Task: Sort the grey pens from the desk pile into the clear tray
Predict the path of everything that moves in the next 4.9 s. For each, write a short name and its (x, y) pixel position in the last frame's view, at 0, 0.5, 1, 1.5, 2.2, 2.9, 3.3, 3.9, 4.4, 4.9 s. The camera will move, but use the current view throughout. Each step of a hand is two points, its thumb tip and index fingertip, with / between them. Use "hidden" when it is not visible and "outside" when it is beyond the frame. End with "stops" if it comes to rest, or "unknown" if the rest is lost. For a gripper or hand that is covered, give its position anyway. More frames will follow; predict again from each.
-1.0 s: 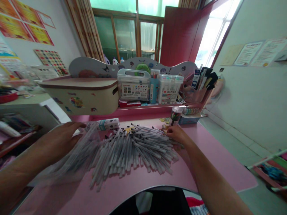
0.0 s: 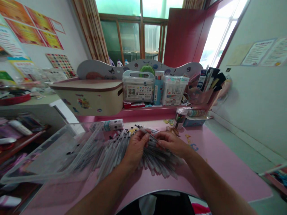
grey pen: (152, 134) (149, 138) (147, 139) (147, 139) (147, 139) (147, 140) (139, 144) (141, 152) (144, 138) (145, 137)
left hand: (150, 134)/(151, 132) (148, 134)/(149, 134) (147, 134)/(147, 135) (148, 135)/(147, 136) (147, 135)/(147, 136) (147, 134)/(146, 135) (141, 130)/(139, 128) (151, 142)/(152, 141) (147, 136)/(150, 135) (145, 134)/(147, 136)
right hand: (157, 145)/(154, 142) (152, 142)/(151, 150) (151, 141)/(145, 146) (150, 146)/(150, 151) (151, 143)/(145, 145) (150, 143)/(142, 144) (154, 138)/(154, 141) (155, 136)/(159, 146) (158, 133)/(162, 141) unknown

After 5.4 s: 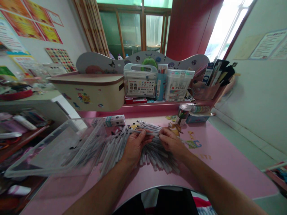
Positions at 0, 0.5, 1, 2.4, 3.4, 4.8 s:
grey pen: (147, 134) (147, 134) (147, 134) (146, 143) (143, 144) hidden
left hand: (147, 130)/(148, 131) (146, 130)/(148, 132) (145, 130)/(147, 131) (146, 134)/(148, 134) (145, 133)/(147, 132) (86, 127)/(88, 125)
right hand: (158, 134)/(161, 137) (159, 133)/(159, 136) (157, 136)/(160, 137) (165, 138)/(162, 132) (172, 122)/(168, 119) (182, 135)/(180, 132)

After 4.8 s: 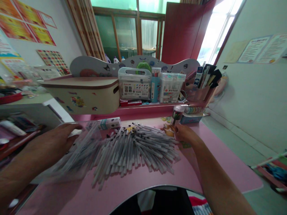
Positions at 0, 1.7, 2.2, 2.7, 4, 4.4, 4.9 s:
grey pen: hidden hidden (150, 135) (147, 134) (147, 137) (138, 146) (140, 141)
right hand: (177, 135)/(175, 133) (160, 140)/(159, 141) (157, 138)/(157, 137) (155, 137)/(154, 142) (151, 140)/(153, 147) (159, 137)/(157, 135) (155, 132)/(159, 141)

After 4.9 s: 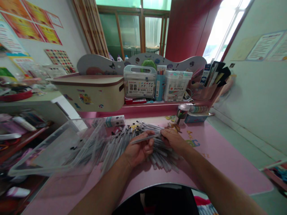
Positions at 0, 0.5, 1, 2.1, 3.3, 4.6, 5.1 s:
grey pen: (145, 139) (148, 131) (148, 131) (148, 131) (147, 142) (119, 121) (91, 135)
left hand: (150, 136)/(153, 133) (146, 129)/(147, 128) (146, 130)/(146, 129) (144, 129)/(145, 128) (144, 130)/(147, 134) (129, 124)/(131, 123) unknown
right hand: (160, 130)/(164, 139) (159, 132)/(160, 132) (161, 131)/(160, 133) (160, 133)/(161, 135) (159, 137)/(157, 137) (163, 132)/(160, 128) (157, 151)/(159, 151)

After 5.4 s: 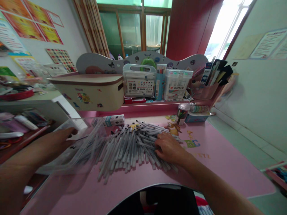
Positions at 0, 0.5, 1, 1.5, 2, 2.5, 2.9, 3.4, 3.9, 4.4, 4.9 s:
grey pen: hidden (150, 130) (151, 134) (149, 135) (143, 149) (142, 144) (146, 135) (147, 134) (147, 134) (147, 134) (141, 131)
left hand: (77, 139)/(77, 136) (141, 143)/(140, 131) (151, 133)/(152, 132) (150, 135)/(151, 135) (151, 136)/(149, 132) (151, 138)/(153, 139) (148, 132)/(151, 133) (147, 131)/(149, 132) (146, 130)/(149, 132) (146, 130)/(149, 132) (140, 128)/(144, 130)
right hand: (157, 149)/(157, 150) (154, 140)/(157, 140) (154, 139)/(149, 142) (152, 140)/(150, 146) (161, 132)/(159, 135) (157, 132)/(162, 141) (158, 131)/(162, 138) (158, 134)/(160, 140) (157, 135)/(158, 133) (156, 137)/(158, 134) (158, 137)/(161, 135)

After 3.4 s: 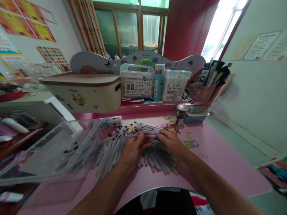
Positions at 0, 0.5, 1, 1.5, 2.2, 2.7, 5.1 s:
grey pen: (146, 136) (146, 136) (146, 136) (139, 133) (119, 130) (140, 147) hidden
left hand: (145, 132)/(148, 134) (145, 132)/(147, 134) (144, 132)/(147, 134) (139, 130)/(143, 132) (115, 126)/(121, 124) (140, 134)/(142, 137) (90, 129)/(91, 124)
right hand: (157, 135)/(159, 141) (156, 137)/(157, 135) (155, 139)/(157, 135) (157, 139)/(160, 136) (163, 131)/(167, 133) (160, 135)/(155, 137) (156, 143)/(157, 144)

